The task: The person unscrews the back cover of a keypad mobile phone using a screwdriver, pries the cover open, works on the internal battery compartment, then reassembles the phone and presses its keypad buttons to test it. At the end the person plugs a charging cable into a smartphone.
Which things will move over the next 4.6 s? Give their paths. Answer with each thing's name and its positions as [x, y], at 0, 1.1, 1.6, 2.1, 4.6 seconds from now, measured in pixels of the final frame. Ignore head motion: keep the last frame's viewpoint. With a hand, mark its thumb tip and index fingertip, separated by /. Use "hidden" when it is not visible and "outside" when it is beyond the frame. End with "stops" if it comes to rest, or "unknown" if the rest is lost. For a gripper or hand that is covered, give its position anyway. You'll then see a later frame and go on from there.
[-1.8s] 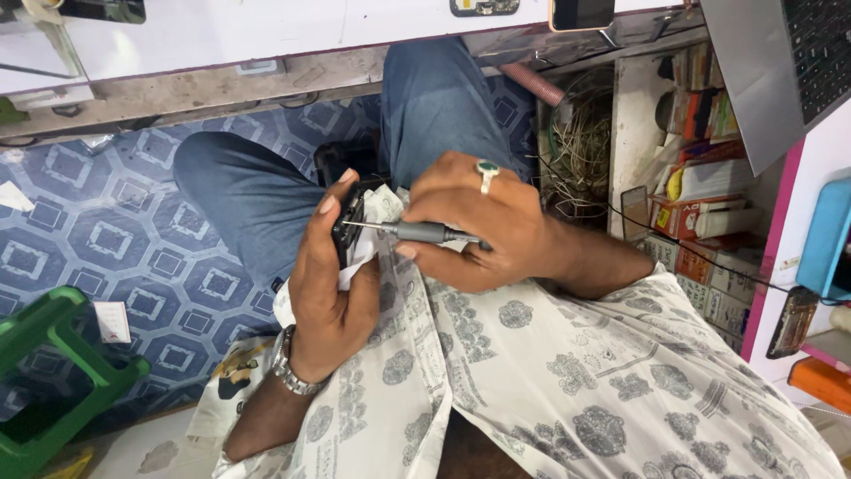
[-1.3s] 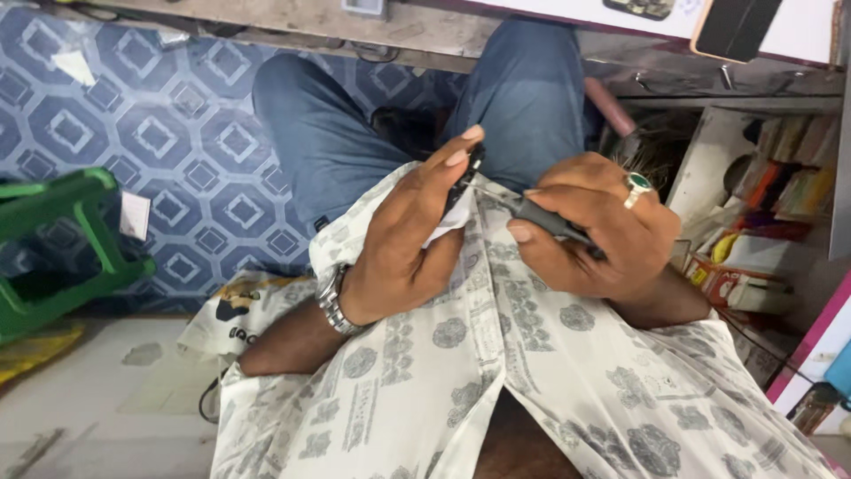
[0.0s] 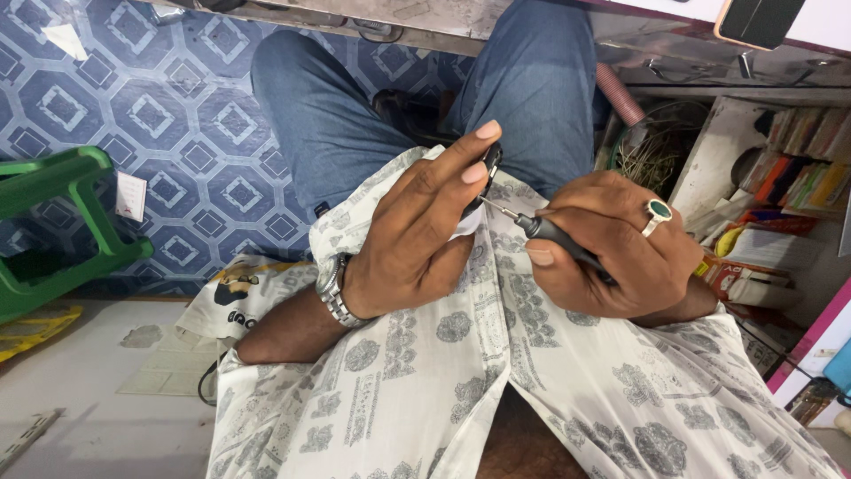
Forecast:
black keypad phone: [484, 180] [486, 179] [490, 178] [444, 164] [381, 98]
grey precision screwdriver: [551, 236] [558, 240] [560, 236] [582, 242] outside
left hand: [458, 218]/[479, 166] [463, 215]/[483, 165] [462, 217]/[483, 166] [446, 194]/[421, 119] [409, 108]/[425, 85]
right hand: [531, 233]/[558, 210] [524, 243]/[566, 215] [536, 237]/[568, 206] [543, 240]/[593, 210] outside

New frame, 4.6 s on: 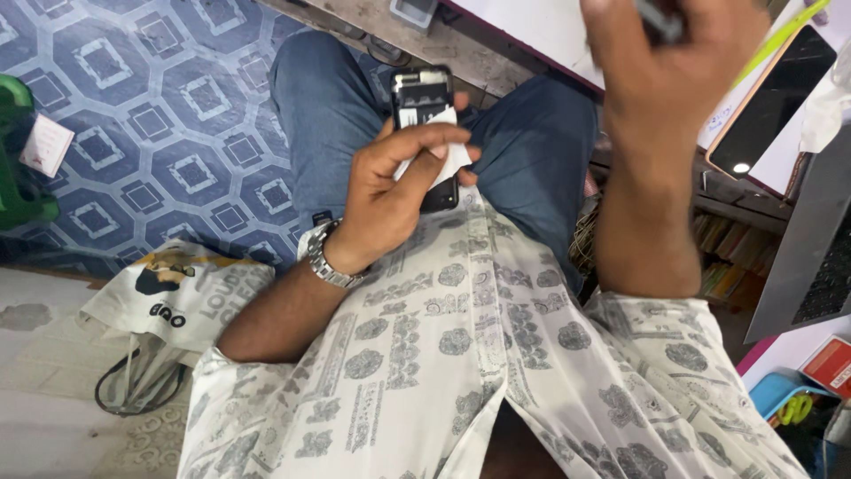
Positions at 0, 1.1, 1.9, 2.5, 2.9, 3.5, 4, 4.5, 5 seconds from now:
black keypad phone: [425, 137] [434, 205] [447, 201] [440, 218] [445, 231] [453, 234] [452, 238] [462, 241] [461, 236]
grey precision screwdriver: [654, 16] [555, 258] [553, 256] [575, 281] [558, 279] [550, 265] [554, 268] [553, 264] [550, 257]
left hand: [449, 152]/[468, 137] [486, 258]/[488, 233] [486, 271]/[495, 242] [457, 240]/[449, 162] [460, 248]/[467, 191] [461, 247]/[476, 197] [461, 252]/[479, 208] [465, 250]/[486, 206] [463, 246]/[484, 200]
right hand: [597, 12]/[614, 20] [554, 264]/[558, 237] [559, 263]/[557, 238] [548, 287]/[579, 257] [534, 284]/[576, 258] [529, 268]/[567, 243] [524, 275]/[559, 244] [517, 262]/[577, 231] [523, 250]/[551, 234]

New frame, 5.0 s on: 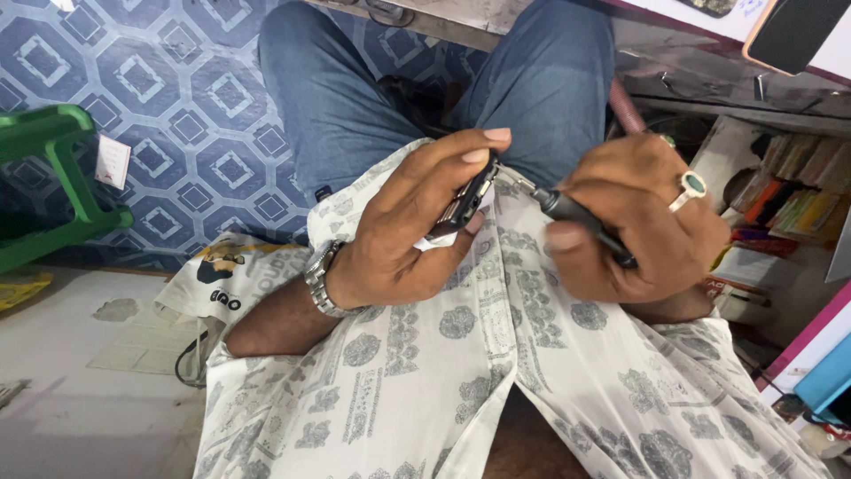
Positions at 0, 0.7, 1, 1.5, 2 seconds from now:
black keypad phone: [465, 200] [463, 202] [461, 202] [462, 200] [455, 177]
grey precision screwdriver: [572, 213] [571, 216] [568, 215] [567, 213] [549, 197]
left hand: [473, 211]/[482, 153] [469, 208]/[483, 150] [465, 207]/[481, 145] [465, 208]/[481, 145] [460, 191]/[464, 118]

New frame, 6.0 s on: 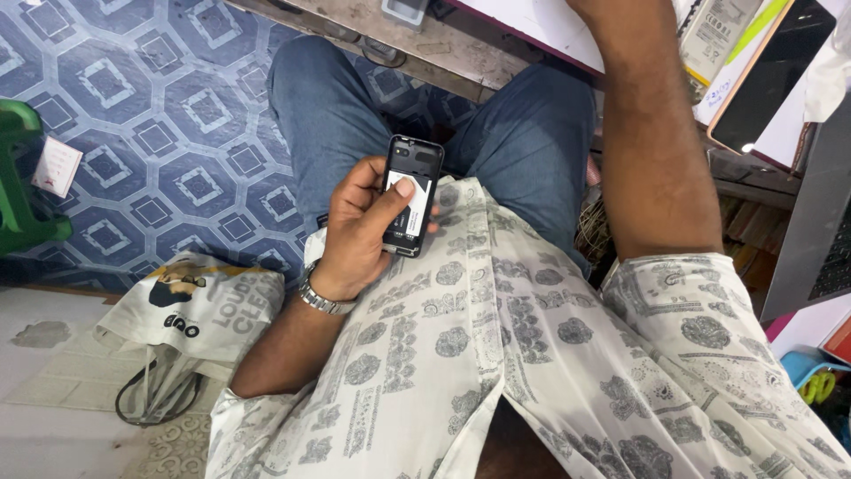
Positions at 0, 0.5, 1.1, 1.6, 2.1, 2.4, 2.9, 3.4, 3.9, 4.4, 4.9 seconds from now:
black keypad phone: [411, 196] [408, 191] [406, 95] [429, 133] [424, 159] [422, 164] [404, 181] [402, 175] [406, 182] [439, 175] [451, 165]
grey precision screwdriver: hidden hidden [553, 58] [539, 180] [525, 209] [512, 216] [479, 222] [481, 218] [480, 213] [522, 208] [526, 246]
left hand: [404, 184]/[408, 175] [405, 179]/[407, 147] [434, 112]/[440, 81] [453, 161]/[464, 143] [449, 189]/[456, 182] [444, 193]/[455, 184] [417, 202]/[424, 201] [420, 197]/[425, 192] [426, 203]/[428, 196] [452, 217]/[389, 90] [451, 216]/[451, 110]

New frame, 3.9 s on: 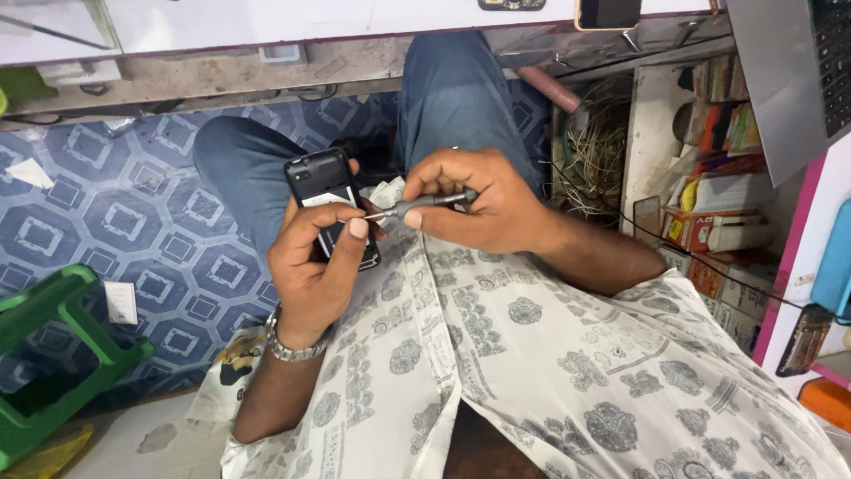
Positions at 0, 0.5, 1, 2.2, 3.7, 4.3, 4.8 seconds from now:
black keypad phone: [331, 209] [344, 193] [353, 177] [370, 175] [350, 195] stops
grey precision screwdriver: [420, 205] [460, 181] [466, 221] [460, 223] [425, 227] stops
left hand: [361, 220]/[359, 212] [377, 226]/[259, 138] [382, 223]/[319, 129] [395, 241]/[330, 154] [369, 250]/[339, 138] stops
right hand: [413, 218]/[411, 198] [462, 180]/[460, 161] [465, 230]/[475, 198] [457, 222]/[460, 200] [413, 249]/[420, 214] [417, 243]/[420, 218] [412, 248]/[411, 218]

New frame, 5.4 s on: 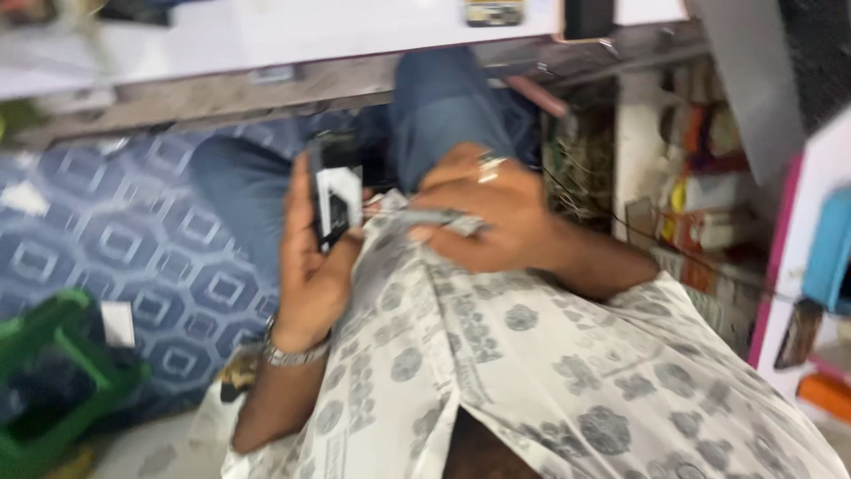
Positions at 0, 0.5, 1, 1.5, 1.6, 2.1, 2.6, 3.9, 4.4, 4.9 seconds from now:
black keypad phone: [336, 190] [348, 242] [335, 236] [281, 180] [270, 173] [291, 171] [285, 184] [307, 190] [322, 191] [328, 193]
grey precision screwdriver: [428, 217] outside [393, 16] [389, 41] [388, 46] [419, 145] [419, 166] [430, 178] [424, 214] [416, 216]
left hand: [354, 234]/[304, 154] [331, 217]/[333, 193] [331, 231]/[286, 174] [312, 187]/[304, 152] [312, 181]/[299, 145] [344, 188]/[334, 163] [336, 199]/[337, 185] [362, 211]/[343, 183] [348, 214]/[294, 158] [357, 219]/[302, 177]
right hand: [415, 230]/[421, 201] outside unknown

